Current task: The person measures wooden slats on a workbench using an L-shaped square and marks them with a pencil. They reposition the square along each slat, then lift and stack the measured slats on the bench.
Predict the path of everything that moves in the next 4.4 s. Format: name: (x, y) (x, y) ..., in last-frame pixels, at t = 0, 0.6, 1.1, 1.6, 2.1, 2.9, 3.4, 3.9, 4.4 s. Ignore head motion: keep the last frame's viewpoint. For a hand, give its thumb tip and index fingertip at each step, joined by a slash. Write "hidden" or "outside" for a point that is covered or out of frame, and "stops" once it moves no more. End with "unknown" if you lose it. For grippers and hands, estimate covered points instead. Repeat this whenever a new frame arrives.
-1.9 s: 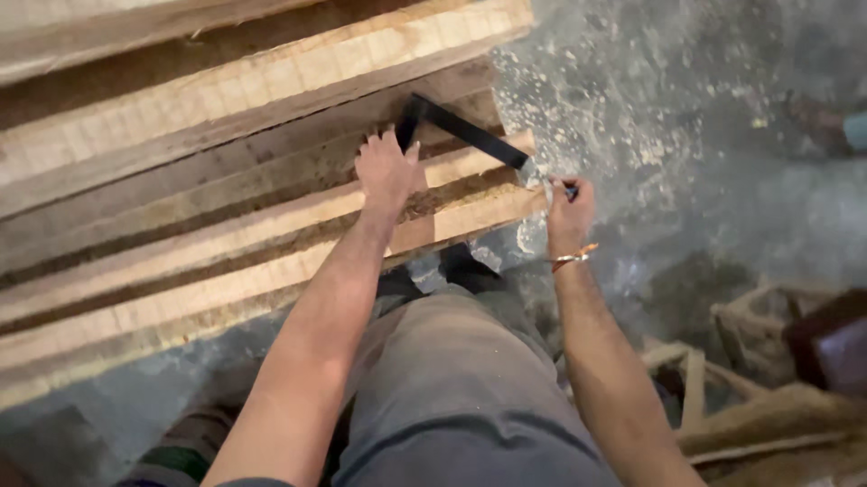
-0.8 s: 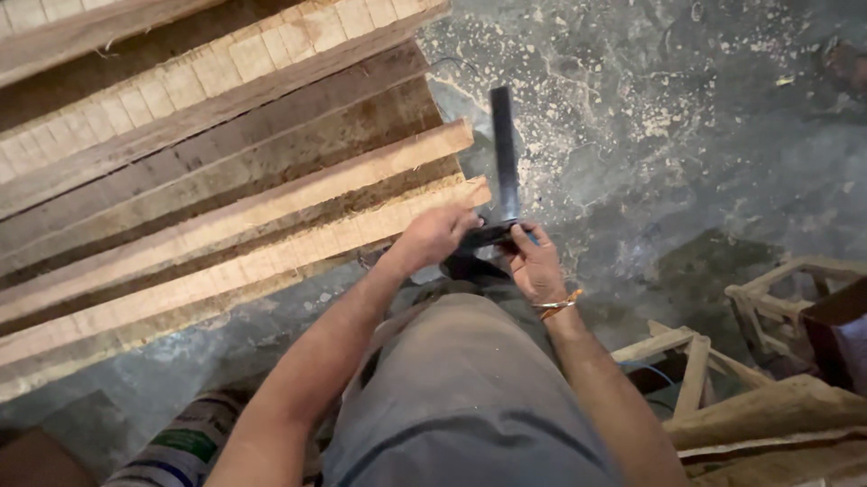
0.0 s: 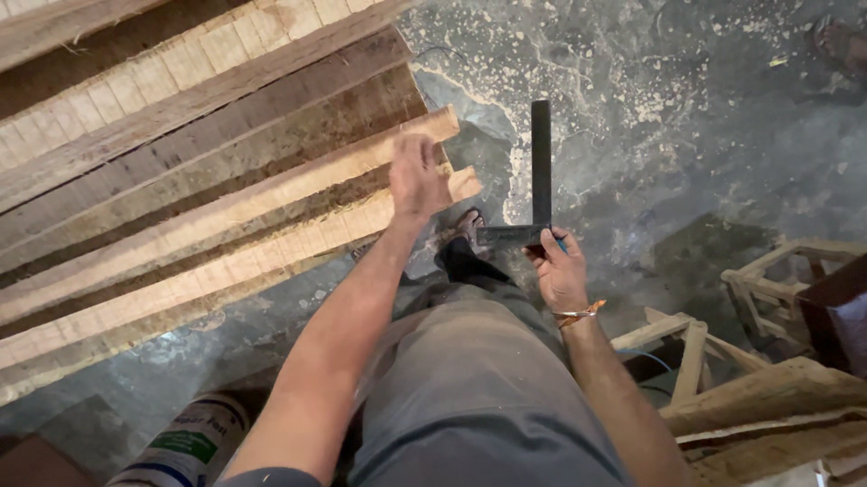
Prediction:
black L-shaped try square: (540, 193) (538, 191) (516, 222) (467, 202) (472, 209) (470, 209) (469, 210) (465, 198) (463, 196)
blue pencil: (561, 243) (560, 243) (538, 238) (500, 219) (513, 214) (482, 194) (476, 186) (476, 184) (482, 215)
left hand: (431, 141)/(431, 138) (474, 179)/(462, 148) (497, 232)/(501, 219) (441, 188)/(444, 168) (440, 197)/(448, 181) (434, 198)/(448, 180) (435, 201)/(449, 181) (433, 201)/(447, 179) (431, 190)/(444, 170)
right hand: (549, 234)/(550, 231) (547, 233)/(547, 229) (539, 222)/(536, 225) (479, 222)/(486, 211) (520, 206)/(508, 206) (487, 200)/(481, 188) (478, 193)/(475, 182) (470, 201)/(470, 181) (490, 221)/(481, 210)

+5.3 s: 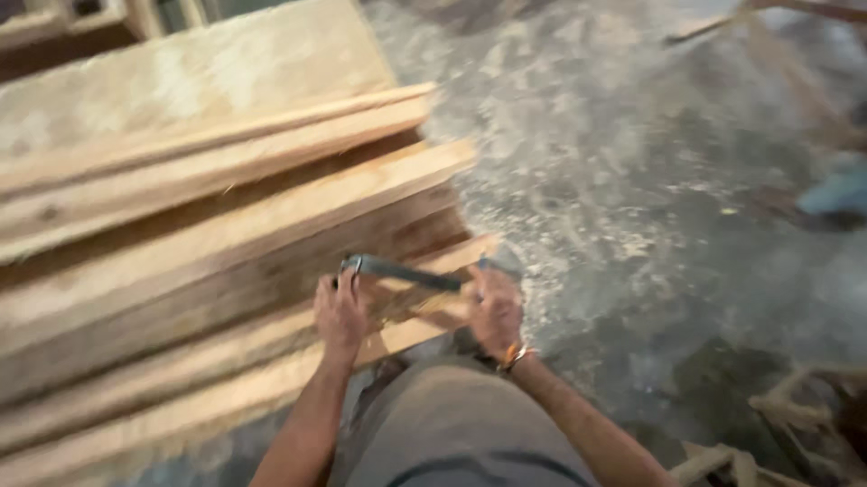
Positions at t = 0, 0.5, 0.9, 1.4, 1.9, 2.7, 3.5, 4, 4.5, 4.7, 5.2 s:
black L-shaped try square: (393, 271) (331, 262) stops
blue pencil: (481, 268) (423, 316) (421, 312) (484, 327) (519, 319) hidden hidden hidden hidden hidden hidden
long pale wooden slat: (251, 341) (251, 341) (251, 341) (251, 341) (251, 341) (251, 341) (251, 341) (251, 341) (229, 347) (228, 359) (230, 379)
left hand: (357, 281)/(350, 269) (311, 283)/(296, 270) (375, 315)/(376, 300) (447, 318)/(448, 310) (500, 312)/(501, 306) (514, 296)/(514, 290) (565, 325)/(569, 319) (519, 277)/(519, 271) (439, 283)/(435, 273) (402, 286)/(395, 276) (333, 326)/(310, 323)
right hand: (472, 286)/(472, 268) (415, 317)/(417, 306) (415, 324)/(419, 330) (485, 344)/(484, 333) (527, 338)/(518, 322) (588, 337)/(573, 338) (574, 334)/(568, 333) (540, 284)/(536, 254) (468, 264)/(455, 239) (475, 270)/(466, 257) (486, 314)/(473, 287)

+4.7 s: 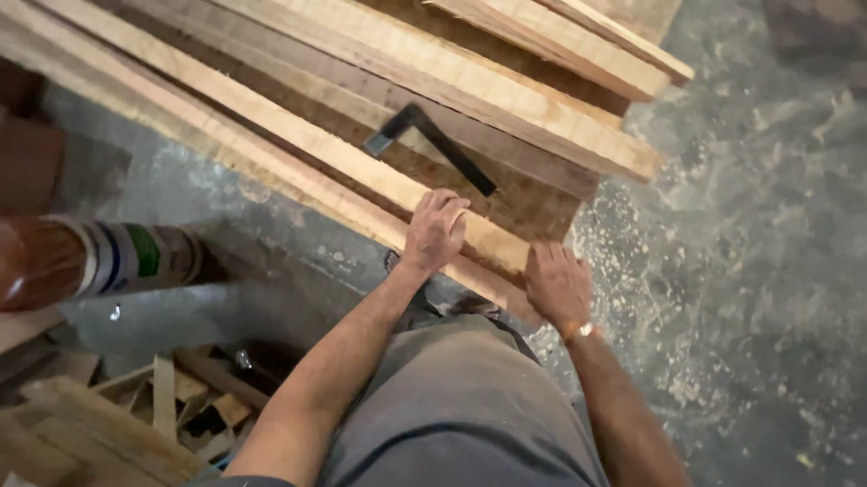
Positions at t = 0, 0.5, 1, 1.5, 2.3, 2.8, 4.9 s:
long pale wooden slat: (305, 138) (307, 153) (305, 147) (286, 144) (303, 181) stops
long saw-marked wooden slat: (440, 68) (440, 68) (440, 68) (440, 68) (440, 68) (360, 54) (304, 166)
left hand: (462, 217)/(465, 204) (388, 191)/(375, 172) (341, 161)/(285, 168) (330, 165)/(267, 171) (402, 142)/(392, 126) (374, 76)/(367, 69) (237, 125)/(259, 122)
right hand: (528, 266)/(533, 250) (499, 304)/(513, 275) (492, 304)/(512, 280) (483, 298)/(501, 271) (579, 184)/(614, 144) (584, 154)/(601, 129) (518, 248)/(516, 231)

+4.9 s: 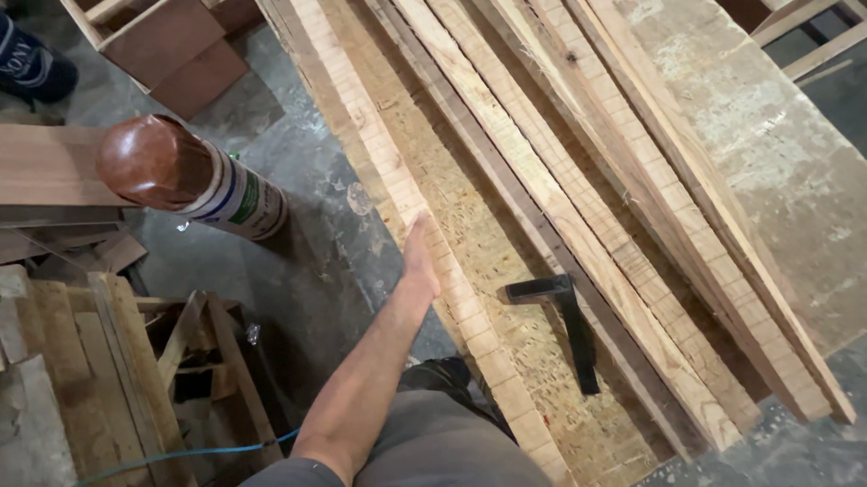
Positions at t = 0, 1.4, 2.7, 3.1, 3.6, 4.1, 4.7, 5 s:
long pale wooden slat: (409, 246) (409, 246) (409, 246) (409, 246) (409, 246) (409, 246) (433, 288) (436, 283)
long pale wooden slat: (417, 243) (417, 243) (417, 243) (417, 243) (417, 243) (417, 243) (428, 293) (430, 288)
long saw-marked wooden slat: (427, 237) (434, 357) (415, 308) (415, 301) (415, 317) (420, 312) (448, 319) (451, 319)
long greyish wooden slat: (528, 216) (528, 216) (528, 216) (541, 247) (515, 269) stops
left hand: (421, 216)/(433, 213) (410, 222)/(415, 220) (436, 229)/(410, 216) (434, 226)/(407, 220) (424, 218)/(412, 216) (432, 227)/(399, 219) (425, 226)/(404, 221) (426, 228)/(415, 230)
right hand: (593, 471)/(600, 453) outside (587, 486)/(596, 482) (656, 450)/(685, 451) outside outside (573, 486)/outside outside

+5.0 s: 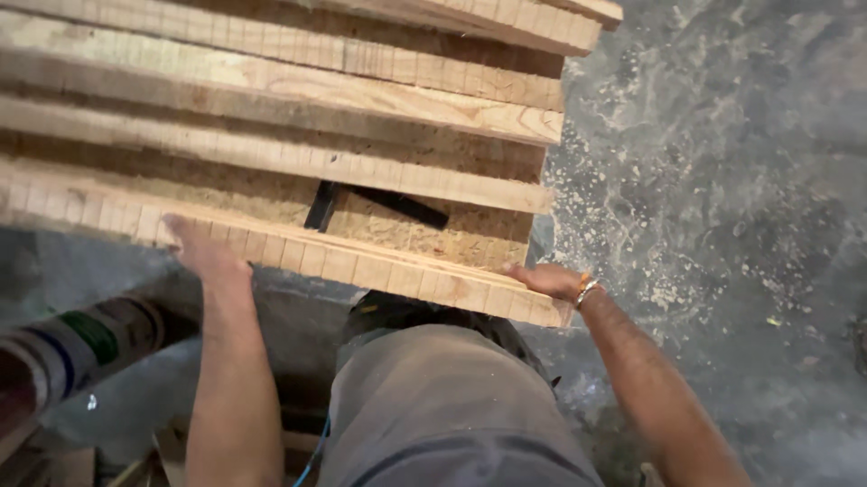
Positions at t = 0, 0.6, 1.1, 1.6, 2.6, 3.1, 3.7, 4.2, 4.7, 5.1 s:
long pale wooden slat: (291, 231) (340, 253) (361, 264) (356, 261) (372, 261) (375, 254) (351, 251) (509, 302) (538, 297) (460, 241)
long pale wooden slat: (291, 239) (339, 263) (358, 277) (353, 273) (369, 272) (371, 265) (346, 260) (506, 285) (539, 289) (457, 251)
long saw-marked wooden slat: (291, 256) (333, 282) (349, 302) (346, 297) (359, 292) (355, 285) (324, 273) (488, 260) (525, 275) (436, 266)
left hand: (161, 214)/(176, 220) (219, 240)/(229, 231) (210, 248)/(221, 239) (213, 242)/(220, 231) (212, 232)/(231, 222) (207, 232)/(221, 230) (477, 258)/(455, 229) (622, 264)/(615, 241) (518, 267)/(503, 258) (389, 278)/(385, 267)
right hand: (507, 269)/(524, 288) (558, 282)/(557, 287) (556, 288)/(547, 292) (547, 292)/(538, 296) (631, 254)/(621, 254) (496, 275)/(500, 284) (505, 280)/(518, 285) (632, 269)/(626, 281) (561, 255)/(552, 272) (597, 256)/(589, 282)

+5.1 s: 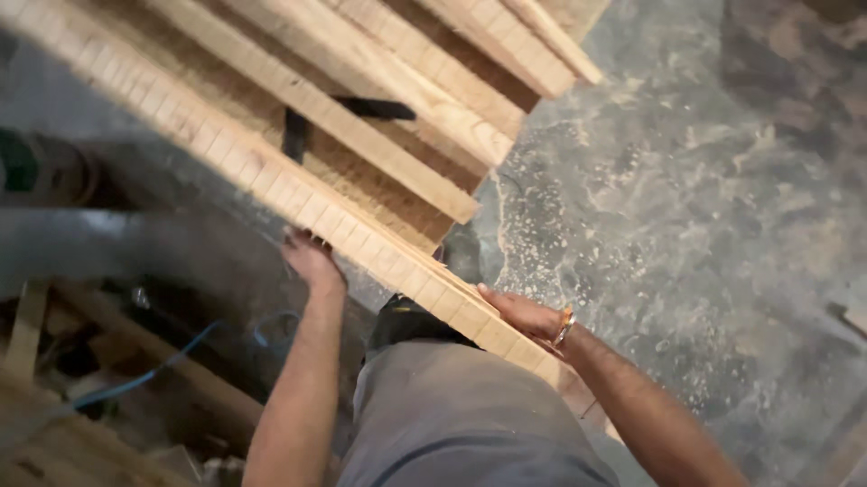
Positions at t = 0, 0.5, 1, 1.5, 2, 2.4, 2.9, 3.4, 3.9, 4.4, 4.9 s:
long pale wooden slat: (345, 206) (380, 205) (442, 247) (620, 213) (773, 101) outside outside outside outside outside outside
long pale wooden slat: (341, 215) (378, 214) (437, 261) (616, 233) (767, 121) outside outside outside outside outside outside
long saw-marked wooden slat: (336, 231) (370, 230) (429, 286) (612, 255) (756, 141) outside outside outside outside outside outside
left hand: (286, 220)/(292, 212) (292, 144)/(315, 137) (314, 211)/(351, 190) (520, 172)/(547, 145) (702, 42)/(724, 24) outside outside outside outside outside outside
right hand: (483, 289)/(472, 313) (540, 299)/(531, 320) (591, 334)/(589, 347) (744, 289)/(733, 301) (857, 225)/(842, 240) outside outside outside outside outside outside

